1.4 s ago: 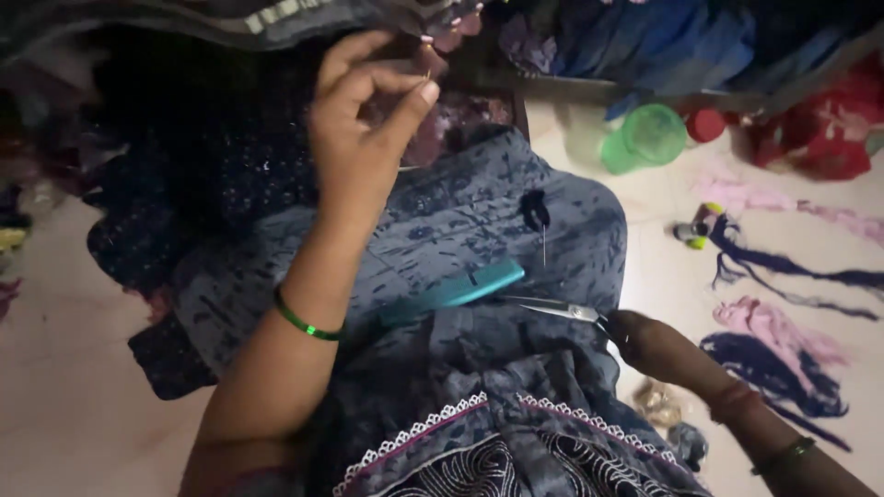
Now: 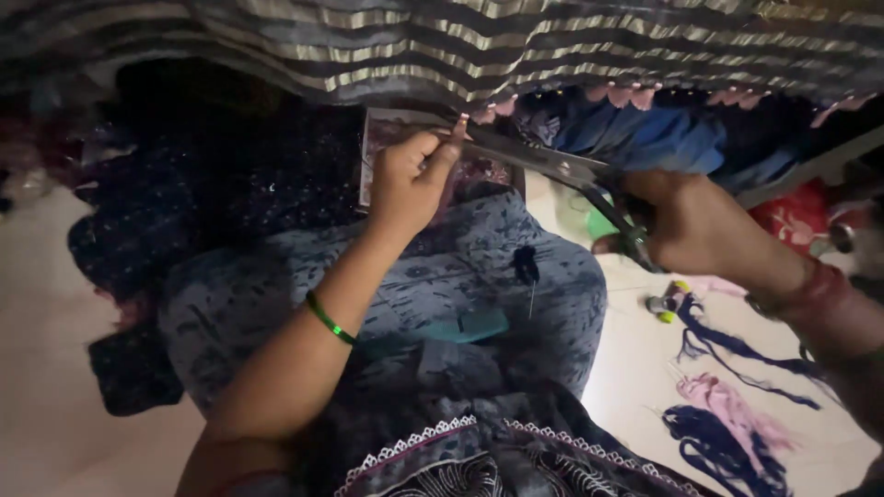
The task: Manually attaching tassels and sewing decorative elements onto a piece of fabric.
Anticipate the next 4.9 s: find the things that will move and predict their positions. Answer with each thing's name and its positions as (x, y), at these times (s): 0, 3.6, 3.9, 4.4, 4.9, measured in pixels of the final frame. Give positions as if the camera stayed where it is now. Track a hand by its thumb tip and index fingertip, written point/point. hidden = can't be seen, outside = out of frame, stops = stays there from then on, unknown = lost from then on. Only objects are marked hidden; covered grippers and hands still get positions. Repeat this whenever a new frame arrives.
black-handled scissors: (573, 175) (596, 312) (596, 312) (596, 312) hidden
pink thread bundle with needle: (452, 173) (551, 246) (551, 246) (551, 246) (533, 228)
grey and gold striped fabric with tassels: (414, 48) (509, 15) (509, 15) hidden hidden
left hand: (457, 147)/(458, 145) (488, 172)/(512, 64) (410, 270)/(414, 240) (430, 322)/(428, 302) (489, 307)/(492, 290)
right hand: (596, 252)/(627, 209) outside (792, 301)/(791, 297) (562, 279)/(567, 280) (553, 320)/(557, 318)

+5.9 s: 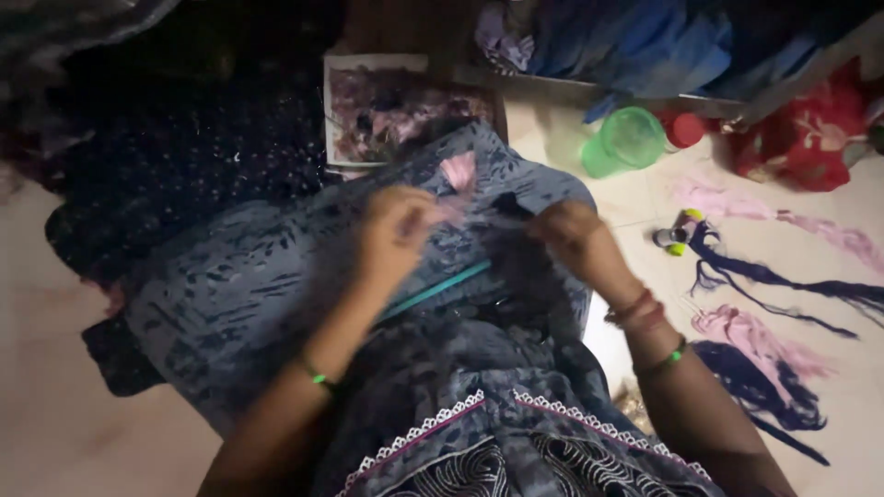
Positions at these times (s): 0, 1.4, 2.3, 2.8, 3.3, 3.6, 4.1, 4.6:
pink thread bundle with needle: (454, 186) (139, 389) stops
navy thread bundle with needle: (512, 208) (502, 174) (486, 180) hidden (443, 158) (478, 95) (451, 134) (445, 119)
left hand: (436, 212)/(432, 211) (462, 54)/(474, 49) (474, 117)/(482, 106) (482, 121)/(469, 164) (469, 92)/(492, 121) (465, 90)/(487, 110) (462, 120)/(490, 126) (449, 114)/(447, 93)
right hand: (549, 237)/(536, 229) (517, 123)/(522, 78) (510, 110)/(509, 105) (521, 91)/(537, 60) (539, 59)/(556, 55) (605, 14)/(612, 9) (453, 243)/(485, 217) (488, 78)/(488, 78)

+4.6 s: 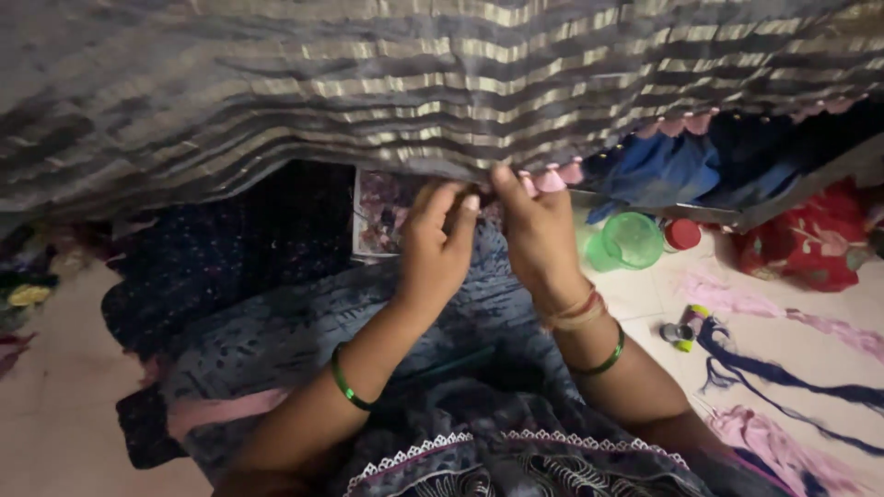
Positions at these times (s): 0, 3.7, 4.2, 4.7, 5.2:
navy thread bundle with needle: (483, 196) hidden (504, 201) (492, 197) hidden
grey and gold striped fabric with tassels: (442, 83) (480, 78) (446, 94) (442, 99) (440, 100)
left hand: (474, 196)/(472, 182) (502, 182)/(495, 192) (486, 179)/(502, 182) (482, 175)/(498, 182) (489, 194)/(498, 199)

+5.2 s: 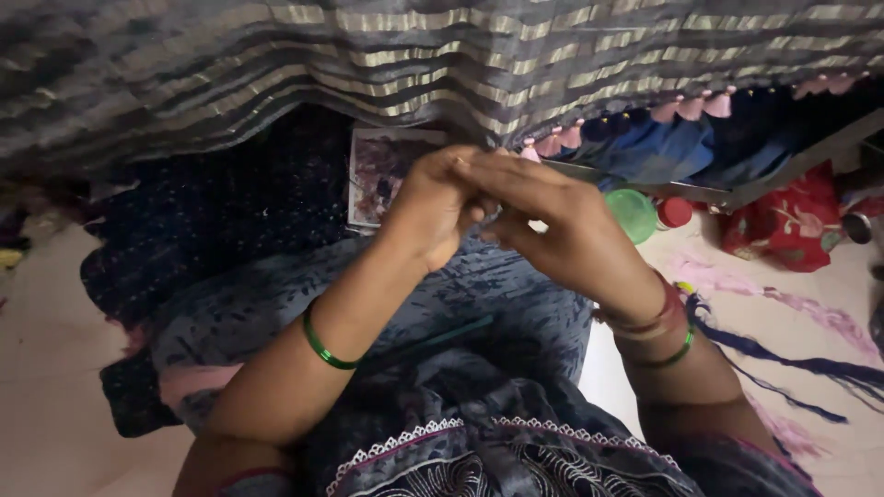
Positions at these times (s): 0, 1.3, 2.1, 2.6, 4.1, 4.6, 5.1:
grey and gold striped fabric with tassels: (442, 62) (413, 34) (451, 44) (458, 46) (457, 56) (461, 52) (466, 53)
left hand: (491, 166)/(500, 171) (496, 156)/(505, 152) (492, 151)/(494, 141) (497, 160)/(496, 153) (490, 162)/(478, 153) (475, 145)/(468, 143) (494, 165)/(495, 151)
right hand: (490, 235)/(470, 165) (494, 140)/(469, 127) (543, 175)/(531, 168) (505, 118)/(502, 107) (510, 146)/(507, 147) (503, 146)/(507, 145) (527, 167)/(521, 152)

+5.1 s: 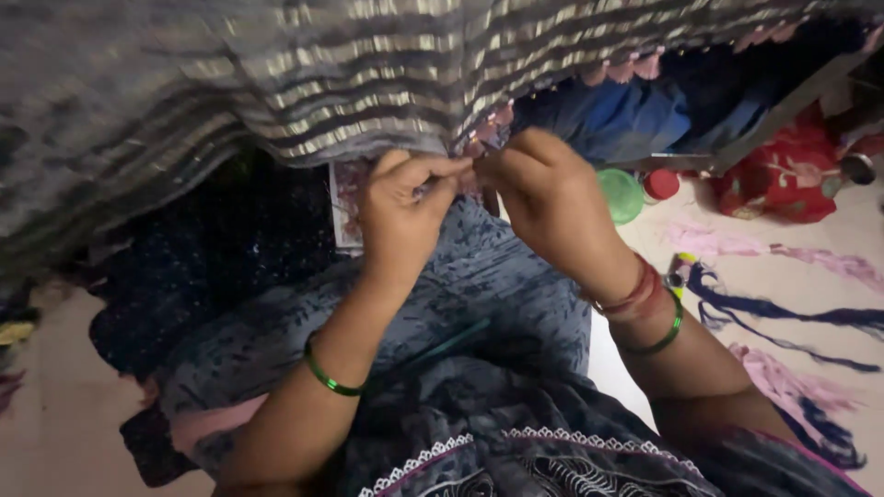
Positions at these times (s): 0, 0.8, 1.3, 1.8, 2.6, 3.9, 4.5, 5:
black-handled scissors: hidden hidden hidden hidden (472, 363) hidden hidden (562, 366)
navy thread bundle with needle: hidden hidden (455, 173) (457, 189) hidden (463, 179) (450, 181) (424, 125)
grey and gold striped fabric with tassels: (407, 72) (375, 105) (387, 95) (386, 107) (377, 84) (406, 80) (366, 105) (345, 95)
left hand: (459, 176)/(458, 162) (457, 172)/(454, 165) (471, 196)/(465, 186) (443, 183)/(454, 157) (442, 153)/(442, 154) (438, 169)/(427, 173) (446, 185)/(442, 180) (431, 145)/(424, 142)
right hand: (490, 175)/(479, 162) (471, 164)/(469, 148) (494, 133)/(500, 135) (481, 188)/(483, 180) (488, 183)/(479, 171) (506, 159)/(519, 157) (468, 275)/(457, 264) (586, 392)/(570, 368)

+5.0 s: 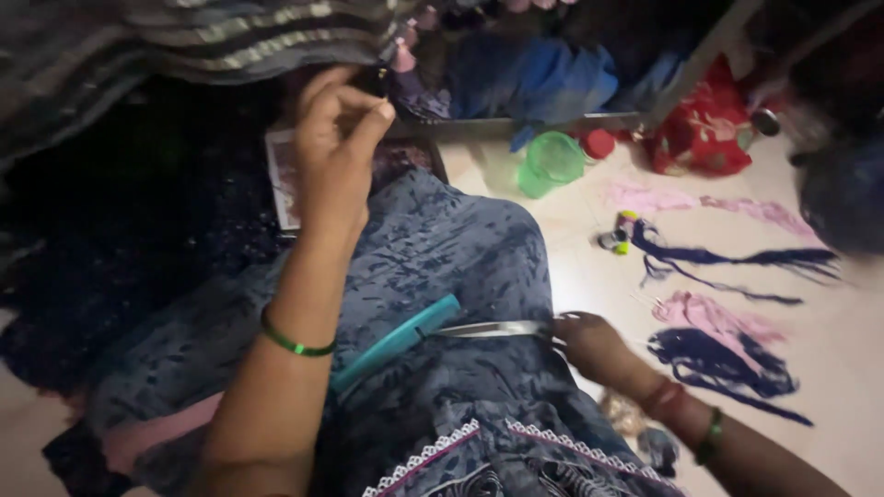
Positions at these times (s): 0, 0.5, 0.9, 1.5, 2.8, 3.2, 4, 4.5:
black-handled scissors: (532, 329) (484, 200) (523, 193) (559, 159) (486, 249) (434, 304) stops
navy thread bundle with needle: (373, 86) hidden hidden hidden (367, 188) (382, 233) hidden hidden
grey and gold striped fabric with tassels: (283, 33) (278, 43) (301, 35) (300, 31) (255, 29) (255, 29) (284, 42) (282, 46)
left hand: (382, 108)/(374, 105) (355, 130)/(345, 136) (352, 110)/(356, 98) (400, 90)/(405, 80) (344, 179)/(355, 177) (372, 187)/(385, 183) (326, 102)/(329, 92) (363, 81)/(376, 69)
right hand: (556, 352)/(539, 331) (534, 253)/(539, 247) (555, 251)/(570, 237) (595, 221)/(587, 168) (541, 265)/(532, 255) (391, 218)/(384, 216) (558, 152)/(533, 152) (531, 158)/(521, 155)

